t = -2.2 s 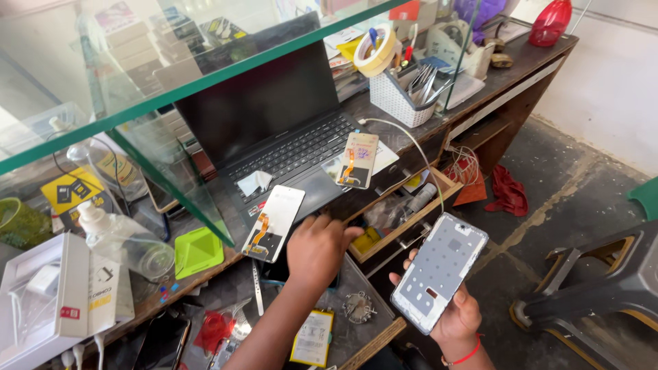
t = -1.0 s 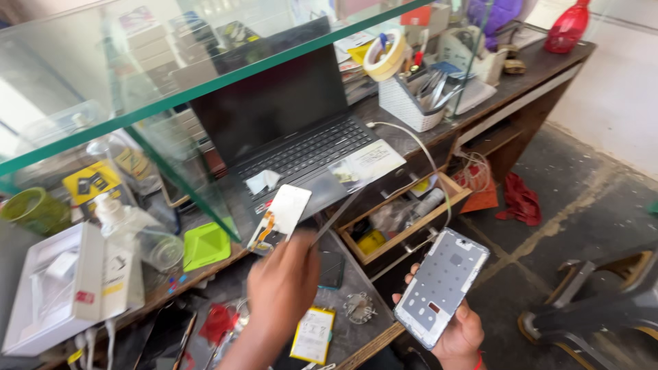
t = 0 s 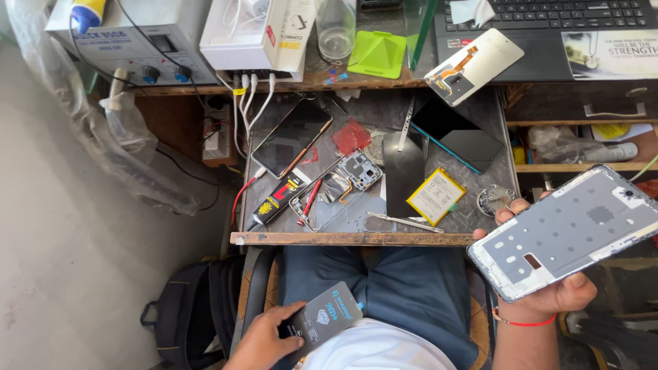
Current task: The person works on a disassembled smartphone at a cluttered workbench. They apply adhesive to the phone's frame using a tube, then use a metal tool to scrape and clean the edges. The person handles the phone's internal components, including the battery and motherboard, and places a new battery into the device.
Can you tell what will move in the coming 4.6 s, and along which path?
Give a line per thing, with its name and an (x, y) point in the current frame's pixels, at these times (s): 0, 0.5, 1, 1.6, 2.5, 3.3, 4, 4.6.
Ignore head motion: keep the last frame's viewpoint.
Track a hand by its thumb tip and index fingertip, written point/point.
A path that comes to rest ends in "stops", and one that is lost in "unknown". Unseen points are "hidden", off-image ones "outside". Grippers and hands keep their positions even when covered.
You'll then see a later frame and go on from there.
smartphone frame with motherboard: (563, 231) (484, 237) (436, 252) (430, 238) (428, 236) (416, 244) (414, 245) (412, 239)
replacement screen with blue-printed black film: (321, 321) (322, 342) (276, 280) (375, 249) (371, 265) (339, 251) (352, 253) (369, 263)
left hand: (301, 344)/(306, 303) outside/(297, 328) (310, 336)/(293, 263) (392, 291)/(363, 226) (375, 308)/(347, 245) (349, 300)/(350, 246) (366, 301)/(339, 238) (373, 310)/(350, 238)
right hand: (577, 277)/(544, 209) (492, 275)/(462, 212) (450, 286)/(421, 219) (438, 271)/(410, 212) (437, 270)/(414, 208) (423, 280)/(400, 221) (425, 277)/(402, 218) (413, 284)/(400, 224)

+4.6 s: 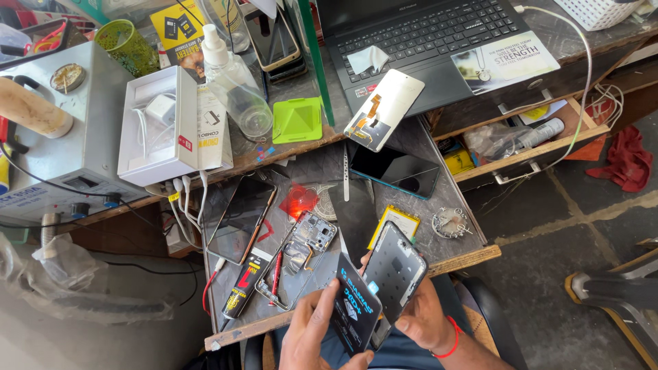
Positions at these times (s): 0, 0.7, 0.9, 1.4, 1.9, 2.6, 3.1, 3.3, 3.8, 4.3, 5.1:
replacement screen with blue-printed black film: (352, 308) (367, 299) (368, 301) (371, 300) (373, 302) (376, 303) stops
left hand: (368, 353)/(332, 281) (342, 326)/(359, 292) (335, 322)/(360, 296) (341, 322)/(364, 297) (343, 324)/(365, 298) (347, 322)/(367, 298) (356, 325)/(371, 302) (358, 324)/(371, 302) (359, 326)/(372, 303) (362, 322)/(374, 301) (374, 312)/(349, 292)
right hand: (400, 321)/(381, 256) (393, 335)/(374, 278) (392, 335)/(373, 281) (389, 337)/(373, 279) (388, 338)/(370, 276) (391, 338)/(368, 270) (390, 342)/(367, 272) (392, 343)/(364, 274) (391, 345)/(363, 275) (391, 346)/(361, 280) (390, 349)/(368, 284)

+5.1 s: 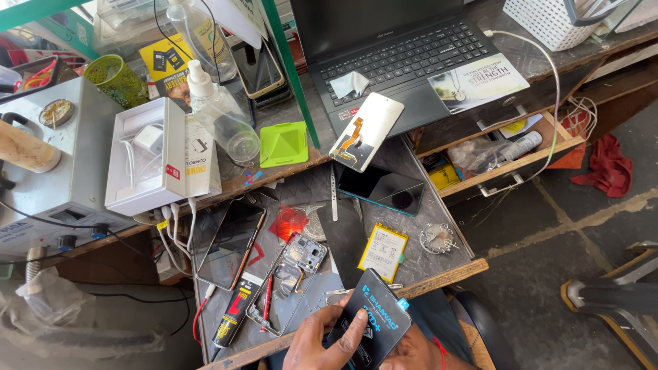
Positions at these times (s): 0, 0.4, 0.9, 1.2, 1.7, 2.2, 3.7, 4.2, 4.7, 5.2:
smartphone frame with motherboard: hidden hidden hidden hidden hidden hidden (359, 293) (359, 297) (346, 305) (344, 310)
replacement screen with blue-printed black film: (372, 322) (371, 320) (355, 312) (358, 312) (367, 299) (373, 289) (361, 305) (359, 308) (347, 317) (345, 318)
left hand: (366, 328)/(341, 309) (367, 327)/(343, 312) (360, 346)/(351, 307) (355, 342)/(355, 306) (334, 342)/(294, 308) (340, 340)/(332, 313) (312, 334)/(307, 314) (307, 331)/(301, 314) (313, 325)/(299, 314) (306, 326)/(298, 306)
right hand: (383, 365)/(359, 300) (382, 361)/(359, 301) (378, 343)/(364, 296) (364, 327)/(356, 307) (380, 301)/(379, 278) (395, 283)/(386, 262) (413, 270)/(396, 262) (411, 281)/(400, 269) (402, 298)/(394, 283) (395, 304)/(386, 290)

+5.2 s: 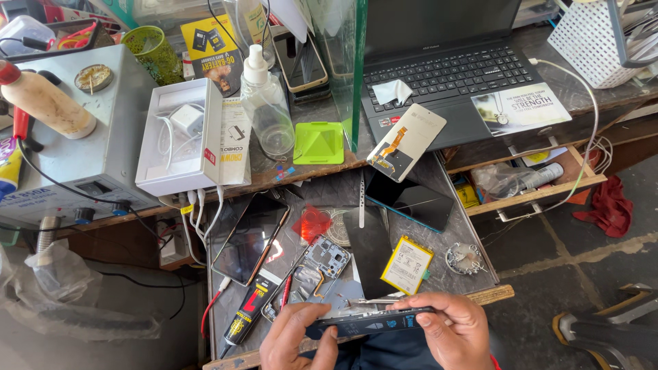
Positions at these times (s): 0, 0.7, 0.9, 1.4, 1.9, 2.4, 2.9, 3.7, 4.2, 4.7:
smartphone frame with motherboard: (370, 318) (372, 320) (376, 321) (384, 321) (379, 323) (365, 310) (328, 328) (325, 330) (333, 331) (339, 331)
replacement screen with blue-printed black film: (370, 326) (372, 326) (376, 325) (384, 324) (380, 317) (364, 320) (319, 317) hidden hidden hidden
left hand: (330, 330)/(324, 308) (345, 334)/(340, 319) (345, 335)/(340, 318) (357, 332)/(351, 315) (351, 331)/(341, 318) (333, 322)/(329, 313) (309, 318)/(323, 309) (326, 319)/(352, 316) (339, 320)/(357, 320) (344, 323)/(354, 312)
right hand: (421, 318)/(413, 302) (412, 325)/(407, 302) (401, 322)/(401, 308) (392, 330)/(393, 318) (396, 329)/(393, 290) (404, 320)/(402, 312) (360, 363)/(357, 333) (352, 349)/(350, 340) (351, 337)/(350, 332) (354, 343)/(351, 304)

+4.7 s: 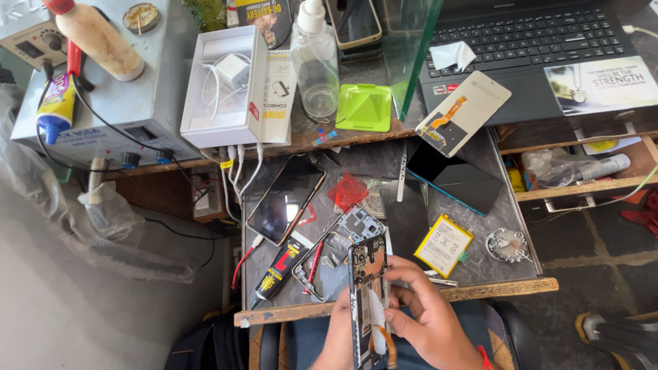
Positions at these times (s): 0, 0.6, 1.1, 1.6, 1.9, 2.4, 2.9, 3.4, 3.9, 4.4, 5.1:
smartphone frame with motherboard: (369, 300) (401, 275) (405, 275) (408, 271) (416, 268) (410, 275) (407, 278) (404, 282) (403, 289) (409, 289) (404, 275)
left hand: (373, 293)/(384, 283) (363, 285)/(381, 285) (377, 301)/(375, 280) (374, 299)/(370, 273) (309, 289)/(322, 296) (388, 302)/(373, 266) (389, 290)/(375, 280) (388, 284)/(372, 285) (390, 286)/(370, 288) (403, 295)/(382, 291) (404, 302)/(382, 285)
right hand: (386, 314)/(385, 275) (418, 268)/(409, 251) (419, 277)/(415, 249) (423, 272)/(417, 246) (433, 267)/(425, 237) (425, 276)/(421, 246) (419, 281)/(417, 252) (413, 290)/(412, 262) (408, 302)/(406, 275) (411, 294)/(415, 284) (419, 270)/(409, 259)

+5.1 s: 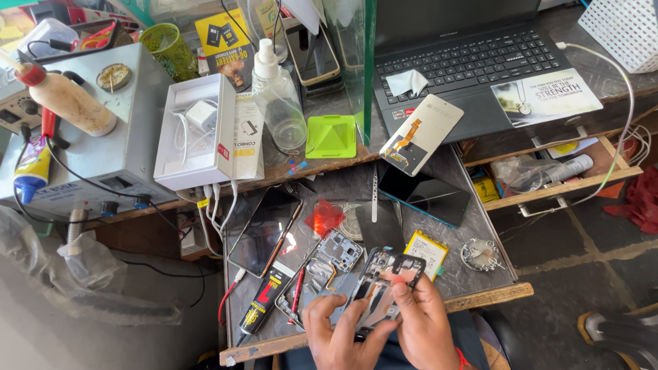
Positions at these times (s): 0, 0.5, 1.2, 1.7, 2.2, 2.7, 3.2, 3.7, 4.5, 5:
smartphone frame with motherboard: (386, 291) (382, 284) (386, 289) (381, 299) (385, 313) (385, 327) (379, 326) (376, 307) (386, 290) (383, 293)
left hand: (386, 317)/(362, 303) (381, 329)/(380, 307) (364, 309)/(361, 303) (365, 303)/(361, 297) (369, 310)/(353, 314) (361, 324)/(343, 307) (362, 324)/(350, 305) (366, 313)/(348, 297) (371, 310)/(365, 293) (372, 297)/(364, 300)
right hand: (401, 284)/(391, 275) (377, 294)/(380, 255) (384, 293)/(385, 260) (376, 314)/(380, 285) (379, 321)/(382, 301) (381, 325)/(389, 315) (378, 325)/(385, 313) (374, 319)/(376, 303) (387, 296)/(387, 260) (384, 299)/(385, 261)

